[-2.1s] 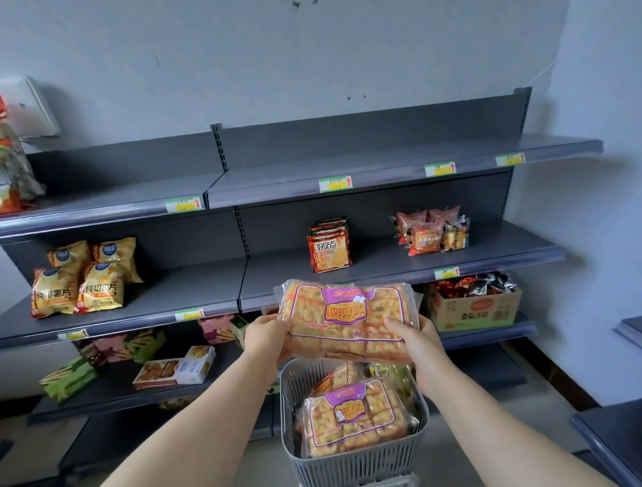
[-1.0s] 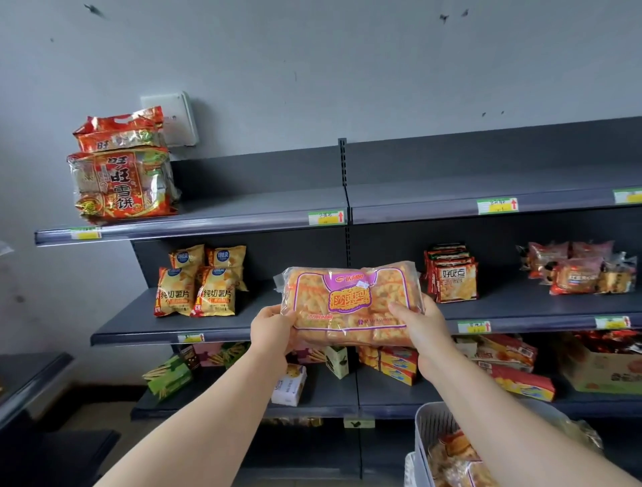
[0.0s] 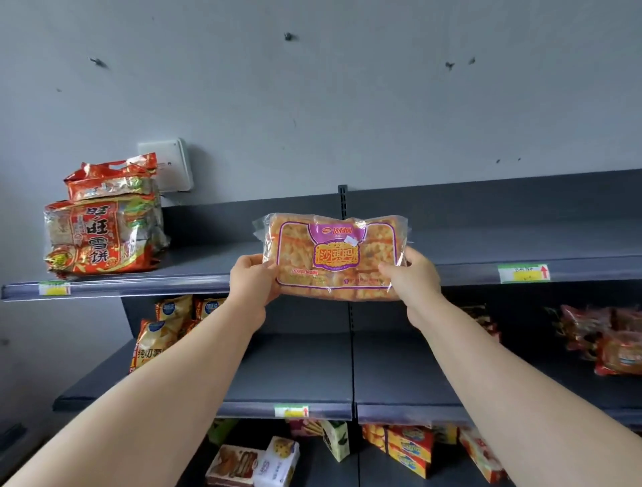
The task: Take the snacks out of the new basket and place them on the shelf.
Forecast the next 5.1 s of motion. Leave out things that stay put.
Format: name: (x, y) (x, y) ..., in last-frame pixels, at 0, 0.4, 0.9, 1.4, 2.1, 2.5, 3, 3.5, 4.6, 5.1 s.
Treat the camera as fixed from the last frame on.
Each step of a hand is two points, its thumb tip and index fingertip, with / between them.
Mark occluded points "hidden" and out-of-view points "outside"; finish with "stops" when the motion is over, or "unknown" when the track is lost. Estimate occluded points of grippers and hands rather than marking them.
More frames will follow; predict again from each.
purple-label sachima pack: (335, 257) (305, 218) (307, 221) (299, 217) (345, 250) stops
left hand: (273, 262)/(269, 257) (265, 228)/(267, 218) (285, 229)/(283, 227) (311, 228)/(318, 223) (421, 431)/(433, 432) outside outside outside outside (448, 486)/(428, 471)
right hand: (381, 259)/(380, 253) (343, 223)/(336, 216) (327, 225)/(328, 214) (359, 239)/(356, 222) (508, 464)/(490, 447) outside outside outside outside outside/(558, 485)

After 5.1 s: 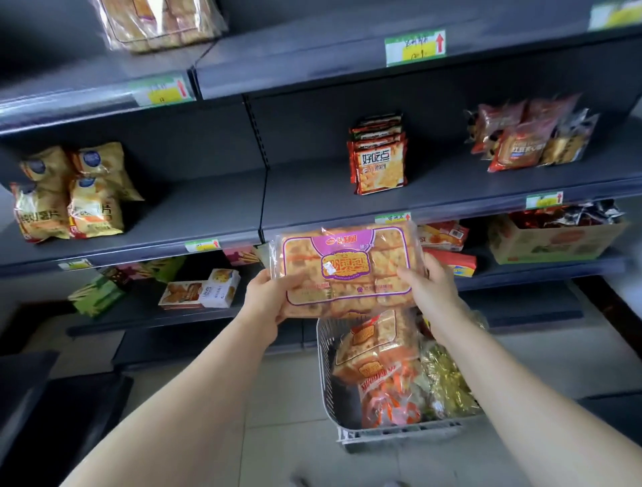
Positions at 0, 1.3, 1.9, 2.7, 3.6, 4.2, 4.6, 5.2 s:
purple-label sachima pack: (346, 270) (76, 2) (135, 10) (137, 26) stops
left hand: (305, 275)/(295, 267) (36, 28)/(32, 7) (114, 29)/(100, 25) (168, 57)/(182, 38) (351, 229)/(363, 227) (342, 312)/(347, 315) (333, 323)/(340, 325) (337, 321)/(341, 328)
right hand: (398, 267)/(400, 258) (133, 15)/outside (176, 19)/outside (218, 72)/(196, 57) (419, 262)/(409, 256) (398, 331)/(403, 324) (381, 331)/(406, 339) (386, 338)/(407, 334)

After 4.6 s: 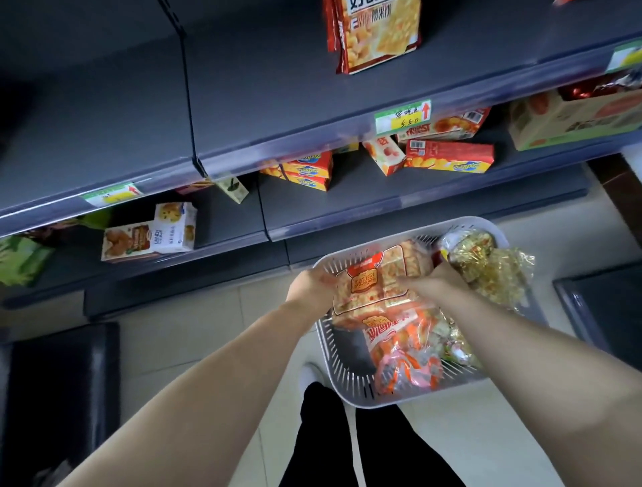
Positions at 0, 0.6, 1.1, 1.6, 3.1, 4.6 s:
red-label sachima pack: (377, 283) (389, 287) (419, 267) (318, 218) outside outside
left hand: (330, 282)/(338, 282) (336, 284)/(342, 287) (369, 261)/(359, 268) (224, 254)/(221, 237) outside (171, 349)/(189, 353)
right hand: (391, 278)/(420, 281) (404, 299)/(428, 285) (489, 302)/(510, 266) (397, 251)/(399, 215) unknown

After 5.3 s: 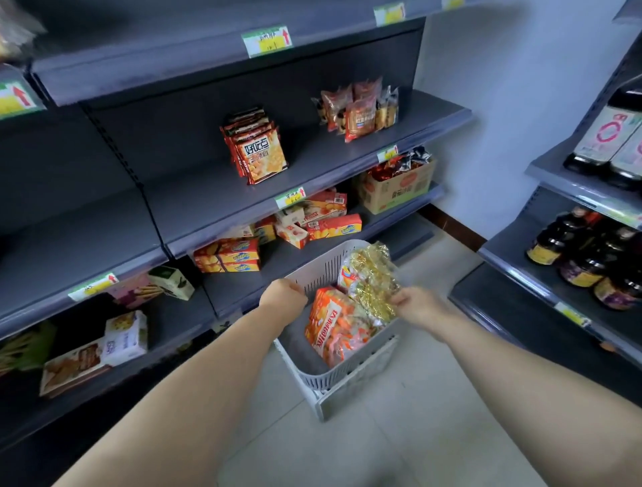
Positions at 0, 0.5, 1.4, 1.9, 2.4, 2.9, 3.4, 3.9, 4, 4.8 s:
orange Daliyuan pie bag: (336, 326) (336, 326) (334, 325) (329, 309) (334, 271) (330, 221) (319, 215) (351, 189) (368, 183) (419, 28)
left hand: (297, 297)/(300, 294) (320, 302)/(328, 303) (296, 321)/(302, 318) (328, 304)/(316, 300) (328, 244)/(327, 248) (284, 169)/(292, 176) (289, 198)/(282, 203) (320, 176)/(302, 172) (337, 169)/(316, 164) (395, 27)/(359, 25)
right hand: (396, 304)/(386, 299) (396, 305)/(385, 300) (363, 319)/(360, 325) (337, 274)/(333, 275) (347, 303)/(342, 274) (349, 204)/(358, 202) (343, 177)/(349, 193) (378, 155)/(383, 158) (396, 150)/(406, 157) (452, 20)/(449, 24)

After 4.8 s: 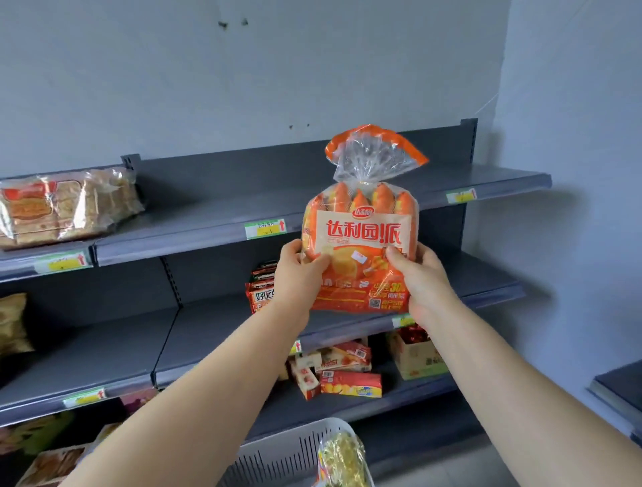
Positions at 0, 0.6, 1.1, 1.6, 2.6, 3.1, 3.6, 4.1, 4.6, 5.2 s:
orange Daliyuan pie bag: (359, 246) (284, 153) (258, 168) (252, 180) stops
gold-topped red pie bag: (341, 460) (341, 460) (341, 460) (341, 460) (341, 460) (341, 464) (328, 427) (304, 428) (243, 472) (233, 463)
left hand: (325, 248)/(304, 240) (257, 173)/(254, 169) (233, 187)/(232, 178) (236, 217)/(240, 201) (289, 480)/(293, 478) outside/(306, 484) (295, 469)/(273, 455) (298, 438)/(268, 420) (235, 466)/outside (224, 454)/(185, 479)
right hand: (384, 245)/(398, 241) (302, 146)/(315, 146) (274, 161)/(281, 163) (283, 180)/(277, 169) (349, 458)/(336, 430) (337, 449)/(336, 447) (312, 393)/(314, 398) (282, 362)/(274, 374) outside/(333, 479) (321, 482)/outside

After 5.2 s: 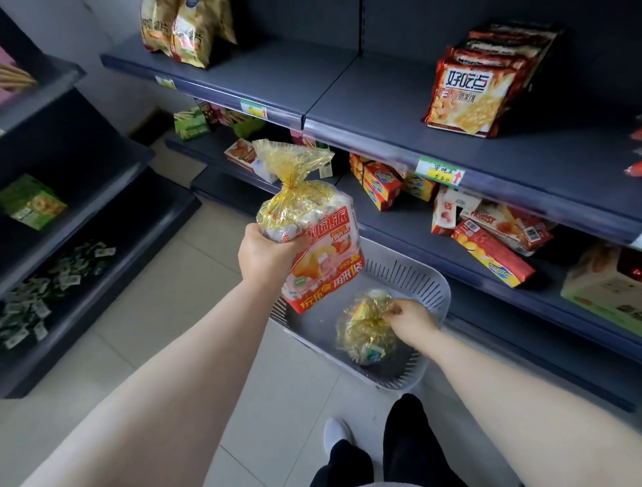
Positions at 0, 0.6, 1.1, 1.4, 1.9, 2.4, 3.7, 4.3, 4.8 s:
gold-topped red pie bag: (314, 244) (320, 204) outside hidden outside outside hidden hidden hidden
gold-topped green pie bag: (367, 329) (416, 285) (611, 37) hidden hidden outside outside stops
left hand: (309, 231)/(275, 227) (316, 175)/(284, 172) outside unknown
right hand: (386, 310)/(385, 316) (463, 228)/(450, 239) unknown

